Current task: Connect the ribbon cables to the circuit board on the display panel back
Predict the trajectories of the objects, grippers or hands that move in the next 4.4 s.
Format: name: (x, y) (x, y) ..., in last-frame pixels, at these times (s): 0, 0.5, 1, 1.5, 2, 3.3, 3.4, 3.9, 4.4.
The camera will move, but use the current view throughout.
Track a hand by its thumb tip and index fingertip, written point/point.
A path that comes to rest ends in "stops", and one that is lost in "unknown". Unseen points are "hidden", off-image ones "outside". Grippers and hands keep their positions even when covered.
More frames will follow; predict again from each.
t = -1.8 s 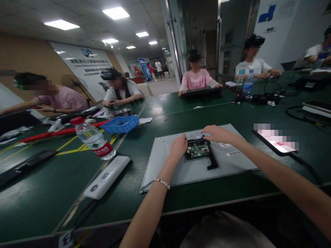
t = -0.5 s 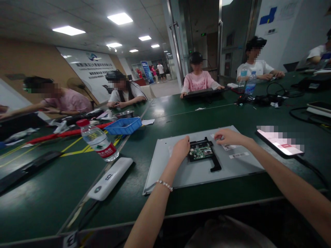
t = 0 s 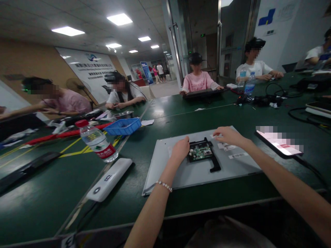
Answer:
small white tape strip: hidden hidden (234, 144) (234, 144) hidden (215, 149) stops
left hand: (187, 143)/(188, 143) (187, 143)/(188, 143) (188, 143)/(189, 142) (187, 143)/(188, 143) (187, 143)/(188, 143) (214, 163)/(214, 148) (214, 163)/(214, 149) (215, 164)/(216, 150) (216, 165)/(215, 153)
right hand: (216, 139)/(214, 138) (213, 136)/(213, 138) (202, 140)/(203, 143) (202, 141)/(201, 143) (216, 137)/(212, 136) (217, 147)/(215, 148) (217, 147)/(215, 147) (217, 149)/(214, 149) (216, 152)/(214, 150)

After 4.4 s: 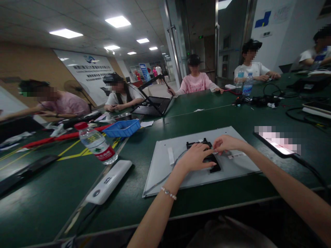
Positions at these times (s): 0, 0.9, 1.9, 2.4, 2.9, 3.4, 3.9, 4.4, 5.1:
white tape strip: (171, 156) (172, 157) (179, 162) (179, 164) (179, 165) (181, 167) (178, 165) (179, 167) (175, 161)
left hand: (216, 165)/(215, 153) (175, 143)/(174, 139) (173, 152)/(173, 154) (176, 163)/(179, 156) (177, 168)/(176, 160) (178, 169)/(178, 160) (178, 170)/(176, 161) (181, 170)/(179, 158) (185, 174)/(186, 167)
right hand: (216, 152)/(214, 151) (213, 143)/(212, 145) (204, 153)/(197, 146) (182, 192)/(178, 171) (186, 190)/(180, 175) (188, 190)/(181, 176) (189, 190)/(180, 177) (195, 184)/(187, 176) (217, 151)/(213, 149)

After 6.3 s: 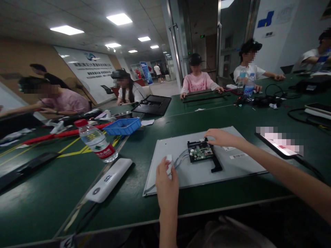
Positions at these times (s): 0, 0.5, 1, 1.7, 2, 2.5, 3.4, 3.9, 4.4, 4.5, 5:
left hand: (173, 167)/(169, 158) (176, 169)/(168, 159) (183, 157)/(178, 144) (189, 140)/(191, 141) (189, 142)/(191, 143) (189, 142)/(191, 143) stops
right hand: (208, 142)/(205, 139) (206, 134)/(205, 135) (220, 134)/(214, 132) (216, 136)/(214, 136) (216, 135)/(214, 135) (197, 136)/(195, 137) (195, 142)/(194, 144) stops

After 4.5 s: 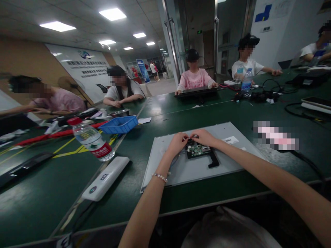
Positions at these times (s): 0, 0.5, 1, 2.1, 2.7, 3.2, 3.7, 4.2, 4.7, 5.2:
small white tape strip: (234, 139) (234, 139) (234, 139) hidden (224, 140) (221, 140) (213, 147) stops
left hand: (187, 139)/(189, 139) (188, 139)/(190, 139) (187, 139)/(190, 140) (190, 139)/(190, 137) (195, 140)/(197, 137) (198, 141)/(201, 138) (209, 148)/(214, 145) (210, 150)/(214, 149) (199, 141)/(201, 137) (168, 144)/(167, 138)
right hand: (193, 139)/(190, 139) (193, 138)/(190, 139) (193, 139)/(190, 140) (203, 131)/(201, 133) (227, 141)/(222, 137) (221, 140)/(218, 141) (215, 146)/(210, 144) (215, 147)/(212, 146) (213, 141)/(210, 142) (211, 143)/(208, 145)

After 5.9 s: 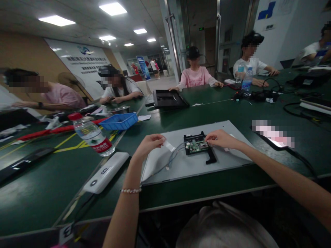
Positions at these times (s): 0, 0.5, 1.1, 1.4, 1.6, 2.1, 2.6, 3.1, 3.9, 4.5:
white tape strip: (169, 145) (175, 150) (175, 152) (176, 154) (175, 153) (173, 152) (175, 154) (176, 154) (175, 154) (173, 153)
left hand: (166, 140)/(166, 141) (171, 141)/(170, 142) (177, 154)/(175, 150) (175, 151)/(175, 150) (172, 150)/(173, 150) (175, 154)/(173, 150) (173, 151)/(172, 150) (175, 151)/(173, 150) (174, 150)/(174, 150) (171, 146)/(171, 145)
right hand: (209, 142)/(206, 143) (209, 138)/(205, 138) (183, 166)/(181, 159) (181, 177)/(180, 164) (180, 182)/(180, 166) (178, 172)/(178, 162) (178, 175)/(180, 166) (179, 172)/(180, 165) stops

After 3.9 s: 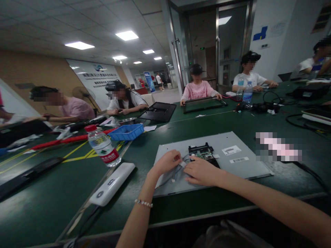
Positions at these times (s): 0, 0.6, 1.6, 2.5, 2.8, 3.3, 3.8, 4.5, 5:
white tape strip: (183, 164) (181, 163) (172, 157) stops
small white tape strip: (216, 156) (216, 156) (215, 152) (220, 148) (221, 148) (229, 148) (237, 148) (237, 148) hidden
left hand: (181, 160)/(181, 161) (178, 157)/(178, 155) (169, 153)/(173, 151) (170, 152)/(172, 148) (170, 151)/(173, 148) (170, 152)/(173, 149) (171, 153)/(174, 149) (171, 153)/(174, 151) (171, 149)/(174, 144)
right hand: (187, 181)/(188, 175) (187, 181)/(188, 176) (217, 151)/(213, 148) (227, 143)/(226, 145) (222, 149)/(219, 147) (223, 141)/(222, 139) (194, 146)/(191, 143) (201, 139)/(201, 142) (216, 139)/(216, 140)

